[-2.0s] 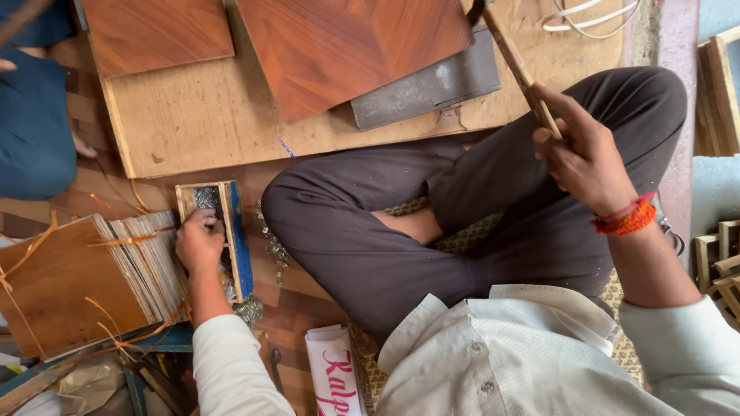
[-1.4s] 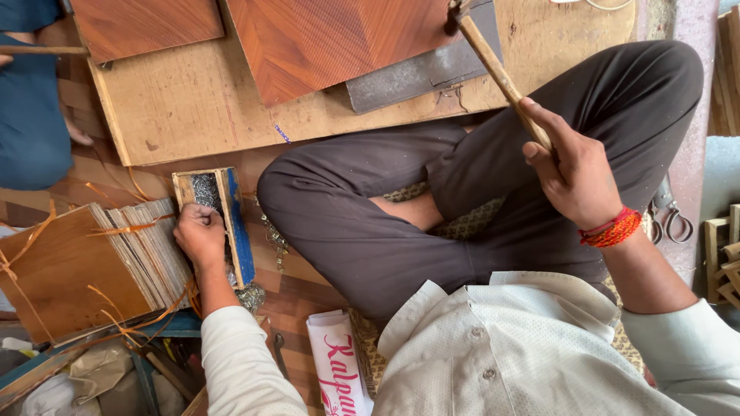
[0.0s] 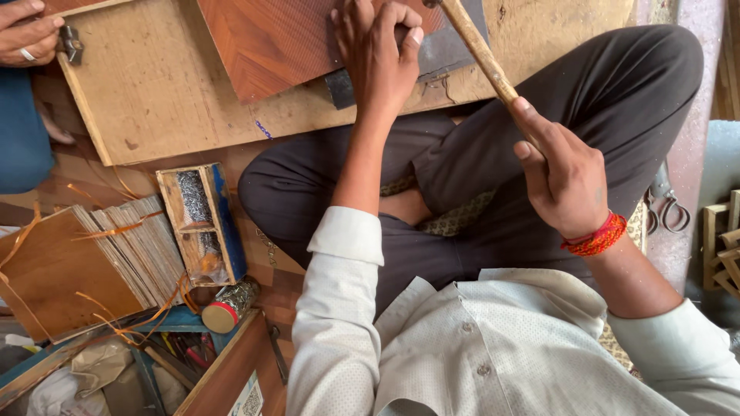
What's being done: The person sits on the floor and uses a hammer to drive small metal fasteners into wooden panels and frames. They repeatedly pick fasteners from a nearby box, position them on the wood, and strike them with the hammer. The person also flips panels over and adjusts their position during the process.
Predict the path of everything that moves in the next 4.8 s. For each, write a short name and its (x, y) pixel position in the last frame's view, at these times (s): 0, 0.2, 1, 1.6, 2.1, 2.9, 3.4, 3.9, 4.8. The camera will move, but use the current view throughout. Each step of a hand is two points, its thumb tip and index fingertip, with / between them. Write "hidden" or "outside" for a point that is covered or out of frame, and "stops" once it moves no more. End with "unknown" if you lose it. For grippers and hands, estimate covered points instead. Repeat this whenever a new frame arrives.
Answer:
wooden-handled hammer: (493, 72) (495, 66) (489, 74) (481, 80) (484, 75) (506, 75) (523, 70) (484, 81) (472, 82)
reddish-brown chevron-patterned framed panel: (303, 14) (303, 14) (303, 14) (303, 14) (303, 14) (303, 14) outside (372, 58) (372, 58)
left hand: (421, 26)/(406, 19) (421, 25)/(407, 26) (420, 26)/(406, 25) (402, 37)/(399, 1) (402, 36)/outside (403, 28)/outside (412, 79)/(408, 36) (308, 91)/(278, 63) (208, 209)/(206, 202)
right hand: (518, 144)/(516, 97) (522, 147)/(524, 104) (522, 145)/(516, 98) (520, 141)/(515, 105) (521, 151)/(519, 112) (522, 150)/(528, 101) (530, 152)/(546, 104) (505, 153)/(506, 107) (498, 151)/(494, 108)

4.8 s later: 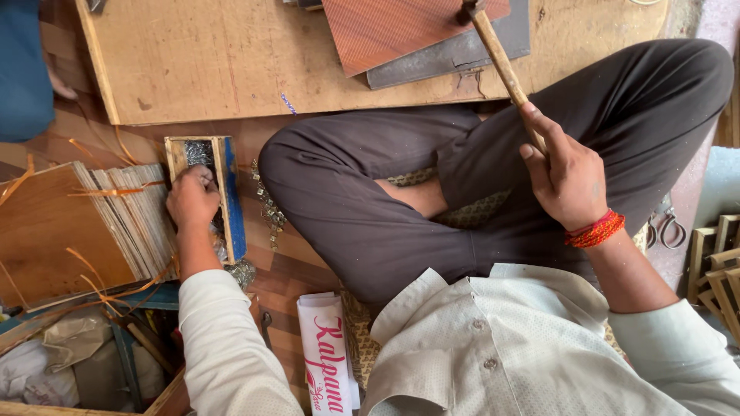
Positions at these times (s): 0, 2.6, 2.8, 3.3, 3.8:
wooden-handled hammer: (509, 79) (487, 100) (516, 110) (496, 95) (526, 196)
reddish-brown chevron-patterned framed panel: (405, 12) (405, 12) (405, 12) (405, 12) outside
left hand: (211, 185)/(210, 178) (401, 34)/(395, 12) (405, 32)/outside (409, 29)/outside (413, 26)/(419, 13)
right hand: (525, 149)/(528, 106) (514, 153)/(508, 116) (521, 152)/(529, 120) (519, 154)/(507, 112) (549, 243)/(537, 199)

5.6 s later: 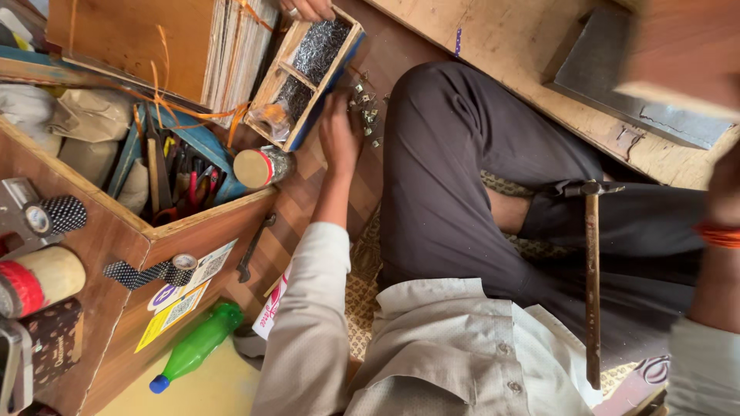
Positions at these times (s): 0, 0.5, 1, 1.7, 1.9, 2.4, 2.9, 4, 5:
reddish-brown chevron-patterned framed panel: hidden (670, 60) (667, 66) (667, 66) (667, 66) outside (722, 149) (707, 112) outside
small metal hanger clip: hidden hidden (359, 111) (597, 226) (620, 230) outside outside hidden hidden
left hand: (350, 110)/(349, 92) (360, 114)/(362, 100) (358, 117)/(347, 111) (566, 201)/(571, 174) (567, 148)/(569, 124) outside outside outside (340, 26)/(338, 21)

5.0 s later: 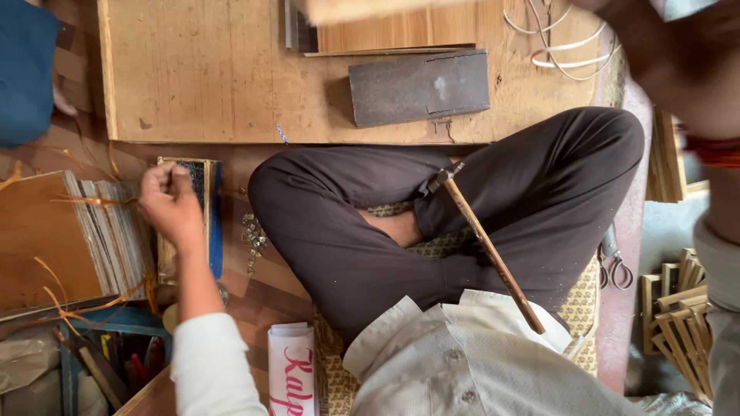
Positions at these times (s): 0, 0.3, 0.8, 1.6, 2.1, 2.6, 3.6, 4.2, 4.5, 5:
wooden-handled hammer: (490, 248) (490, 248) (490, 248) (475, 190) (477, 142) (468, 140) (465, 147) (491, 246) stops
reddish-brown chevron-patterned framed panel: (399, 7) (408, 34) (397, 47) (400, 56) (400, 56) (400, 56) (400, 56) (394, 28) (390, 7) (533, 15)
left hand: (185, 168)/(182, 165) (199, 208)/(197, 196) (196, 205)/(196, 201) (331, 111)/(329, 106) (412, 97)/(405, 95) (411, 94)/(403, 91) (398, 96)/(390, 47) (380, 91)/(368, 42) (340, 102)/(329, 87) (468, 136)/(452, 105)
right hand: (563, 53)/(556, 26) (440, 93)/(429, 81) (435, 100)/(428, 84) (481, 236)/(489, 184) (496, 196)/(495, 159) (491, 193)/(489, 158) (488, 192)/(479, 158) (503, 248)/(496, 215) (454, 112)/(470, 63) (535, 144)/(534, 129)

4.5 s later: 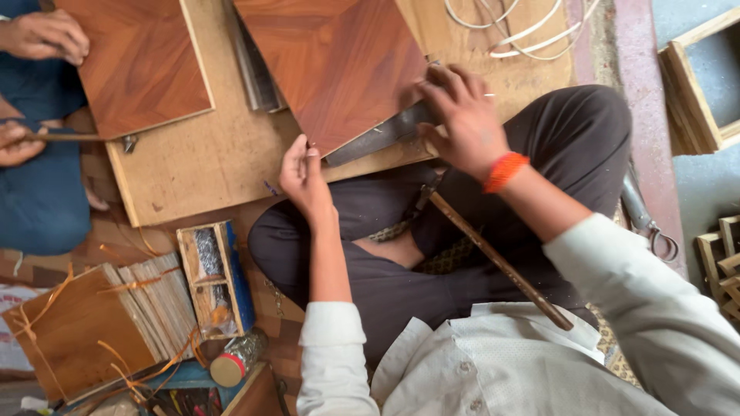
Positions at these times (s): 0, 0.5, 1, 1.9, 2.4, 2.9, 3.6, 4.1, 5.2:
reddish-brown chevron-patterned framed panel: (330, 49) (462, 22) outside outside outside outside hidden hidden hidden
open rectangular wooden frame: (717, 72) (717, 72) (717, 72) (739, 93) outside outside (504, 119) (321, 52) (331, 58)
left hand: (313, 144)/(301, 132) (405, 176)/(388, 146) (239, 158)/(232, 151) (272, 175)/(267, 170) (280, 169)/(274, 164) (417, 148)/(420, 121) (341, 201)/(323, 147) (287, 150)/(296, 136) (218, 209)/(198, 204)
right hand: (420, 129)/(419, 80) (503, 146)/(502, 128) outside (701, 154)/(718, 148) outside outside (733, 71)/(727, 60) (524, 78)/(523, 53) unknown

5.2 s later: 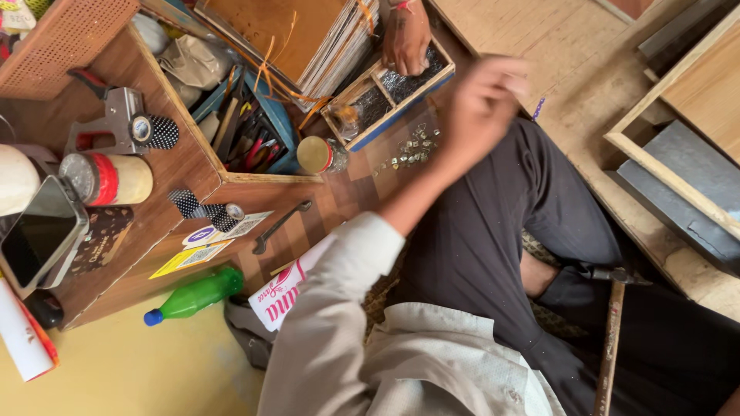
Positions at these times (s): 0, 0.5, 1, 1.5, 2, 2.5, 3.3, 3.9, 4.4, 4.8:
open rectangular wooden frame: (705, 121) (705, 121) (705, 121) (705, 121) (705, 121) (705, 121) (705, 121) (705, 121) (705, 121) (716, 109)
orange-brown plywood sheet: (277, 29) (277, 37) (308, 20) (710, 112) outside outside outside outside outside outside
left hand: (512, 89)/(519, 69) (288, 62)/(264, 58) (326, 101)/(303, 93) (637, 255)/(633, 241) (614, 138)/(640, 90) (600, 139)/(620, 112) (611, 60)/(609, 31) outside (590, 137)/(617, 87) (588, 125)/(600, 92)

